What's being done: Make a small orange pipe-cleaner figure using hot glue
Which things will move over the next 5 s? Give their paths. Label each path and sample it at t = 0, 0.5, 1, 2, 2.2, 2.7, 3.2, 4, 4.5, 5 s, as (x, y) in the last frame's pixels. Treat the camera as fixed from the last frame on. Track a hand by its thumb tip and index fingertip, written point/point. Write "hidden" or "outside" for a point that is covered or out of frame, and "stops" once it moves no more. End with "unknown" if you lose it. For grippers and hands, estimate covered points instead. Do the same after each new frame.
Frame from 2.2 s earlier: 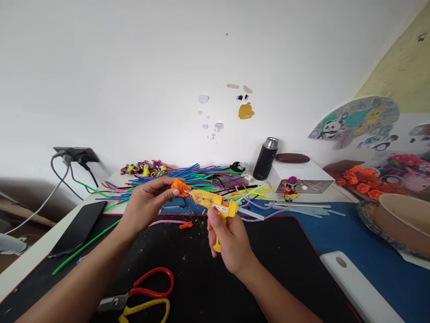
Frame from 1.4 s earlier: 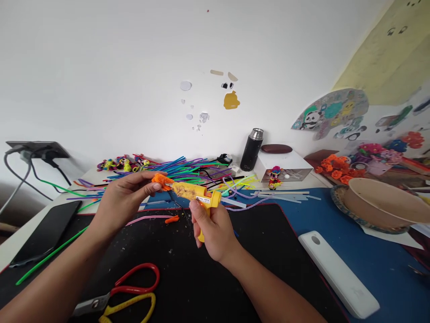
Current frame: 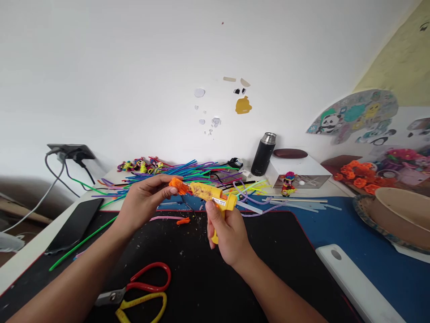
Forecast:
right hand: (207, 199)/(210, 229) (206, 200)/(209, 229) (203, 202)/(206, 231) (205, 201)/(195, 218) (205, 201)/(195, 218) (206, 200)/(200, 221) (206, 200)/(202, 223) stops

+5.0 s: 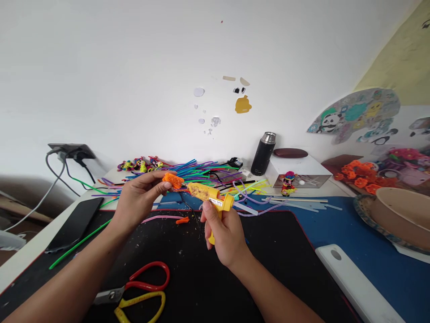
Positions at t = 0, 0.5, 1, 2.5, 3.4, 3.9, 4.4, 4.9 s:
yellow hot glue gun: (212, 196) (212, 195) (212, 195) (171, 255) (165, 263) stops
orange pipe-cleaner figure: (172, 180) (170, 178) (174, 182) (156, 166) (165, 175) (171, 180) (178, 185) (182, 188)
short orange pipe-cleaner piece: (182, 221) (182, 221) (182, 221) (182, 221) (180, 221) (179, 224) (179, 225) (178, 229)
left hand: (175, 181)/(173, 178) (171, 179)/(170, 176) (178, 183)/(175, 181) (154, 165)/(155, 170) (163, 173)/(170, 178) (170, 178)/(175, 185) (179, 183)/(181, 187) (182, 186)/(185, 190)
right hand: (204, 199)/(201, 223) (205, 197)/(200, 220) (205, 198)/(196, 213) (171, 264)/(181, 254) (185, 222)/(183, 219) (184, 223)/(185, 222) (184, 223)/(183, 221) (184, 229)/(185, 227)

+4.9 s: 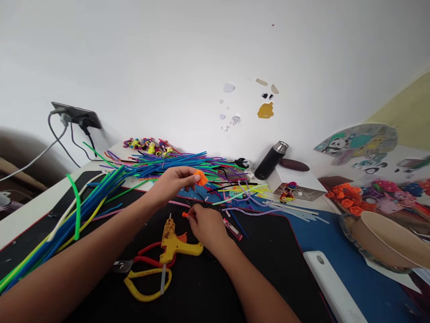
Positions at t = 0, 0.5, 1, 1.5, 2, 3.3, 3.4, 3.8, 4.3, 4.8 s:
orange pipe-cleaner figure: (201, 179) (201, 179) (206, 184) (208, 188) (210, 190) (211, 192) (210, 191) (211, 192) (211, 187) (214, 191)
short orange pipe-cleaner piece: (185, 215) (194, 207) (214, 191) (217, 191) (216, 192) hidden hidden hidden hidden hidden
left hand: (203, 177)/(201, 181) (204, 178)/(201, 181) (210, 184)/(207, 184) (214, 192)/(211, 188) (215, 195)/(213, 189) (219, 198)/(217, 196) (218, 197)/(216, 197) (216, 194)/(215, 197) (212, 184)/(211, 184) (215, 189)/(215, 187)
right hand: (190, 217)/(190, 215) (198, 209)/(198, 212) (215, 194)/(216, 197) (218, 192)/(219, 196) (218, 194)/(218, 197) (216, 195)/(217, 200) (215, 195)/(217, 201) (214, 196)/(215, 201) (228, 187)/(224, 191) (219, 191)/(215, 195)

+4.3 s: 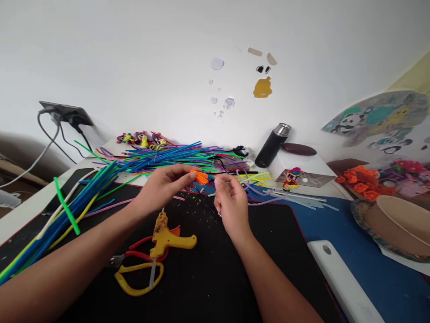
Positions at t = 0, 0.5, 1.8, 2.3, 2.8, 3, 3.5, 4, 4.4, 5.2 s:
orange pipe-cleaner figure: (200, 178) (203, 181) (203, 181) (207, 186) (201, 185) (201, 187) (203, 184) (200, 181) (198, 179) (199, 187)
left hand: (199, 175)/(201, 175) (202, 180)/(206, 178) (201, 178)/(204, 176) (206, 181)/(206, 185) (204, 179)/(204, 182) (204, 180)/(205, 184) (202, 178)/(203, 180) (203, 181)/(205, 177) (201, 177)/(200, 182) (203, 182)/(201, 193)
right hand: (217, 176)/(216, 181) (207, 181)/(205, 187) (209, 180)/(205, 180) (202, 185)/(200, 187) (206, 182)/(204, 192) (205, 182)/(205, 192) (212, 178)/(207, 190) (206, 182)/(204, 186) (201, 186)/(202, 181) (193, 194)/(199, 180)

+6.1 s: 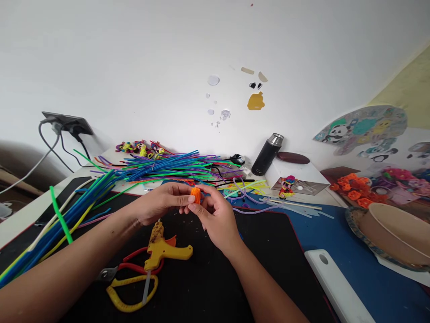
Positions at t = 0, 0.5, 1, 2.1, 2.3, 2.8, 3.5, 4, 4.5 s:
orange pipe-cleaner figure: (195, 195) (195, 193) (197, 196) (197, 206) (195, 207) (193, 209) (192, 211) (190, 213) (188, 214)
bundle of blue and green pipe cleaners: (66, 219) (66, 219) (66, 219) (47, 233) (44, 235) (56, 228) (33, 233) (21, 225) (72, 215)
yellow pipe cleaner: (79, 223) (79, 223) (79, 223) (79, 223) (71, 232) (59, 236) (39, 243) (37, 227) hidden
left hand: (199, 199)/(195, 206) (200, 198)/(199, 204) (204, 206)/(193, 214) unknown
right hand: (189, 203)/(194, 188) (200, 191)/(197, 187) (200, 192)/(199, 194) (199, 194)/(197, 201) (198, 195)/(196, 201) (194, 198)/(194, 204) (193, 199)/(193, 205) (191, 201)/(191, 206) (189, 202)/(190, 208)

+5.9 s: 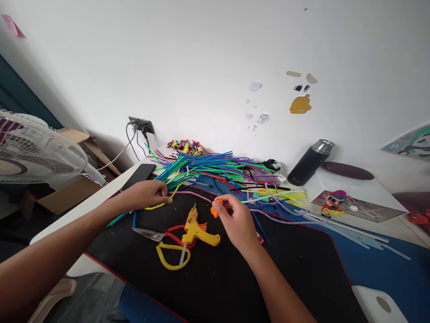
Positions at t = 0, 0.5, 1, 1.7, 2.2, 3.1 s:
orange pipe-cleaner figure: (216, 208) (213, 207) (207, 208) (203, 215) (211, 211) (207, 213)
bundle of blue and green pipe cleaners: (160, 181) (160, 181) (160, 181) (160, 181) (160, 181) (150, 190)
yellow pipe cleaner: (168, 199) (167, 176) (238, 170) (271, 193) stops
left hand: (171, 198)/(163, 198) (160, 181)/(150, 189) (225, 176)/(213, 174) (266, 188)/(266, 177) (157, 169)/(152, 164) (156, 183)/(156, 178)
right hand: (214, 201)/(215, 204) (210, 202)/(212, 204) (198, 210)/(205, 206) (192, 217)/(202, 216) (208, 207)/(208, 208) (203, 214)/(204, 211)

